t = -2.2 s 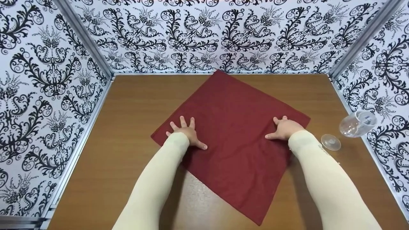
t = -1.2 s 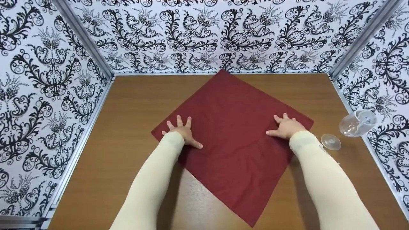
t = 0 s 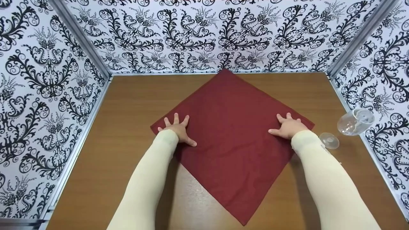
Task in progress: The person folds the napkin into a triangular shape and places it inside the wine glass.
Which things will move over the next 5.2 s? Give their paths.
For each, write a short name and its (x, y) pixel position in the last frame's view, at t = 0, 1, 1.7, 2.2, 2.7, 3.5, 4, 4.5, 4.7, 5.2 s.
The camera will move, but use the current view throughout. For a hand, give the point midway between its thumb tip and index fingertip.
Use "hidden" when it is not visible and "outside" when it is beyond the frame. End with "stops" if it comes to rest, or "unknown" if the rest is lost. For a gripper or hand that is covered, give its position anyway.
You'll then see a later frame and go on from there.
right hand: (275, 124) (275, 125) (275, 125) (274, 127) (272, 131) (261, 149) (264, 147) (265, 141) (262, 141) (265, 158)

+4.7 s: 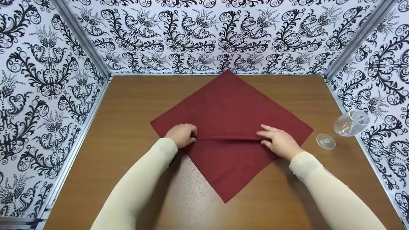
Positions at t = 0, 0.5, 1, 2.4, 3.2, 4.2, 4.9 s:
dark red cloth napkin: (230, 127) (230, 127) (230, 126) (230, 123) (230, 119) stops
left hand: (196, 141) (196, 148) (194, 149) (201, 140) (203, 138) (205, 138) (207, 137)
right hand: (260, 141) (263, 158) (263, 153) (263, 141) (257, 138) (253, 145) (251, 145)

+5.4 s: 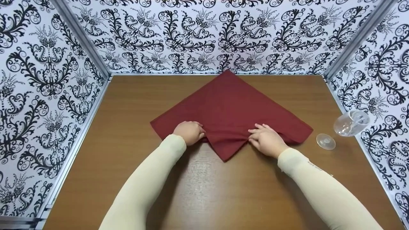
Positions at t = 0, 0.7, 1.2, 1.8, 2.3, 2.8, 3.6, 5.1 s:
left hand: (205, 137) (213, 133) (212, 137) (216, 135) (218, 135) (222, 136) (224, 134) (221, 129)
right hand: (251, 142) (248, 136) (243, 140) (241, 134) (241, 138) (240, 141) (238, 132) (240, 131)

